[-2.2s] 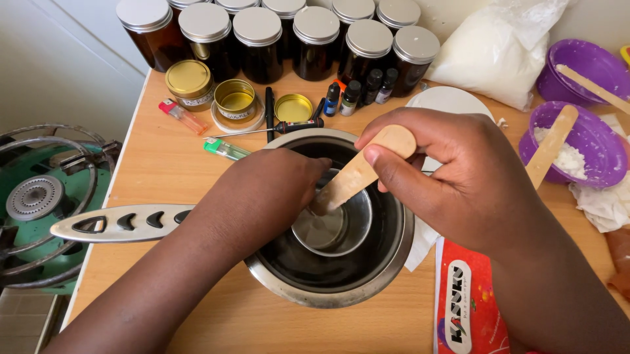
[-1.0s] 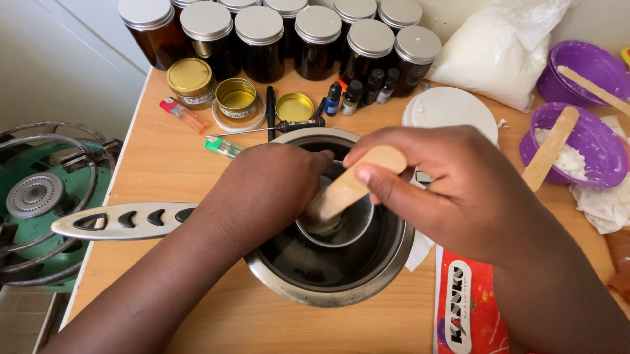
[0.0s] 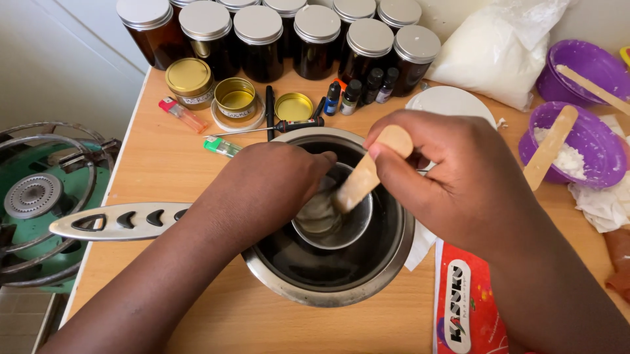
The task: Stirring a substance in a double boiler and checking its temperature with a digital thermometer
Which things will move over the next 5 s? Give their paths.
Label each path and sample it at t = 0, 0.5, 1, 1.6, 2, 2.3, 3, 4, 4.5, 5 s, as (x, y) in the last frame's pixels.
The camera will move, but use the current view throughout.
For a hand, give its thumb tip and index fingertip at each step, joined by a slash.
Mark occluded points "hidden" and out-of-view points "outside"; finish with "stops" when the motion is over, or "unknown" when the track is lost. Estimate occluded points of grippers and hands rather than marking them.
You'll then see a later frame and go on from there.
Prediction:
wooden stirring stick: (370, 171) (354, 184) (367, 171) (356, 177) (365, 182) (374, 171) (356, 180) (400, 144) (489, 142) (535, 140)
left hand: (315, 177)/(327, 161) (316, 179)/(323, 167) (310, 179)/(324, 168) (314, 187)/(323, 175) (308, 178)/(325, 163) (309, 176)/(324, 164) (315, 181)/(324, 171) (313, 177)/(318, 171) (301, 173)/(321, 161) (304, 172)/(316, 168)
right hand: (380, 150)/(374, 160) (360, 165)/(357, 183) (378, 151)/(370, 158) (366, 160)/(356, 166) (377, 161)/(367, 170) (380, 151)/(376, 160) (367, 162)/(354, 172) (424, 107)/(411, 114) unknown

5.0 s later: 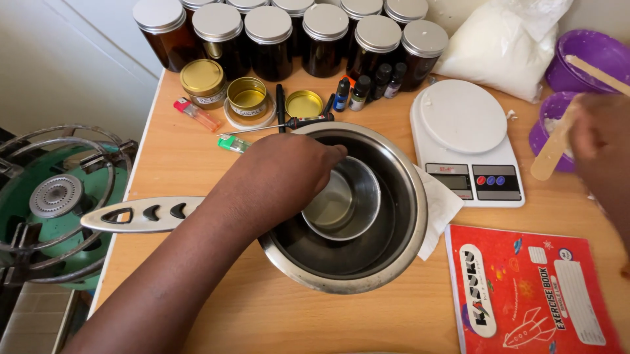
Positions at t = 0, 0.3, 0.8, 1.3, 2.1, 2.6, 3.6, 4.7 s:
wooden stirring stick: (549, 130) (565, 130) (550, 138) (611, 113) stops
digital probe thermometer: (296, 123) (296, 123) (296, 123) (296, 123) (290, 121) (295, 125) outside (437, 38)
right hand: (586, 118)/(591, 147) (531, 143)/(547, 144) (512, 149)/(548, 119) (439, 112)/(438, 87) (264, 122)/(269, 119) (284, 132)/(286, 123) outside (463, 35)/(471, 16)

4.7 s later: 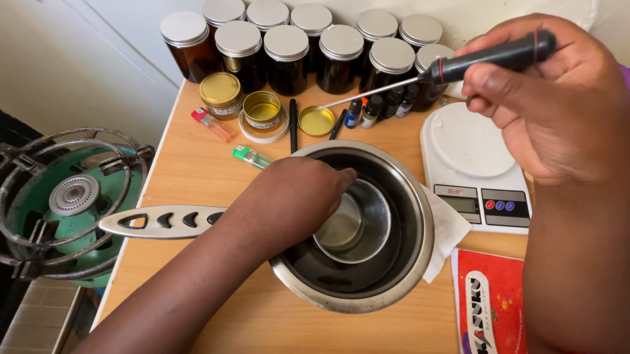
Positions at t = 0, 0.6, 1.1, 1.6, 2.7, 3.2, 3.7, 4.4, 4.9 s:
digital probe thermometer: (448, 70) (484, 91) (466, 156) (410, 177) (402, 168) (390, 171) (382, 175) stops
right hand: (473, 69)/(482, 52) (553, 42)/(503, 69) (526, 109)/(497, 104) (447, 145)/(439, 136) (439, 128)/(421, 111) (414, 141)/(390, 127) (406, 147)/(385, 130) (403, 153)/(380, 135) (402, 155)/(381, 136)

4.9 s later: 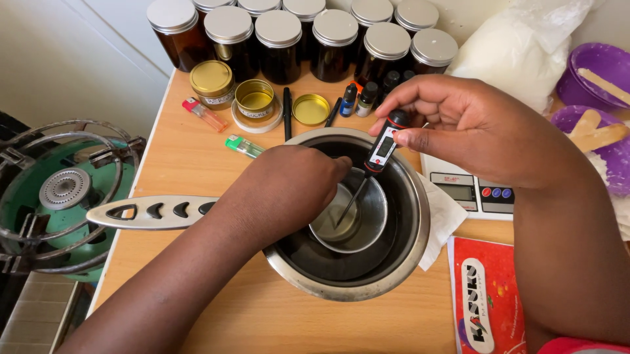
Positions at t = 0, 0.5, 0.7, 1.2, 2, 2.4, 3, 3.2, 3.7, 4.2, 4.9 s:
left hand: (328, 178)/(334, 174) (327, 178)/(333, 173) (325, 178)/(334, 174) (327, 178)/(336, 171) (324, 179)/(340, 168) (323, 180)/(334, 170) (322, 177)/(341, 162) (321, 176)/(334, 165) (323, 175)/(335, 169) stops

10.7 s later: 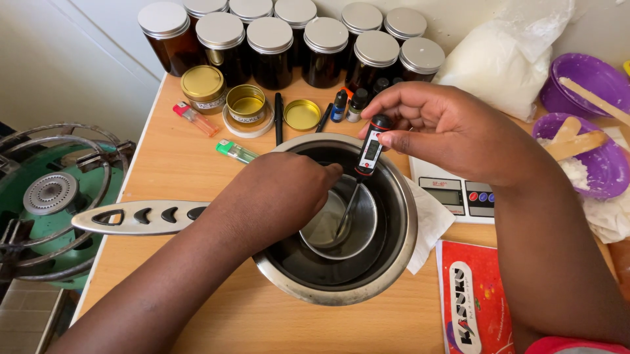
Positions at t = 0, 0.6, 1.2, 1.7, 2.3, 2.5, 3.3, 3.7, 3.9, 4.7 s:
digital probe thermometer: (365, 168) (362, 171) (359, 173) (377, 180) (382, 182) stops
left hand: (314, 184)/(331, 174) (315, 185)/(330, 174) (318, 184)/(324, 181) (317, 184)/(330, 176) (318, 185)/(329, 178) (319, 184)/(325, 181) (325, 186)/(331, 181) (322, 185)/(327, 183) (321, 185)/(325, 184) (322, 186)/(337, 177)
right hand: (382, 140)/(362, 118) (377, 148)/(358, 122) (376, 151)/(368, 124) (406, 157)/(410, 134) (417, 165)/(418, 142) (415, 166)/(414, 143) (416, 163)/(413, 143) stops

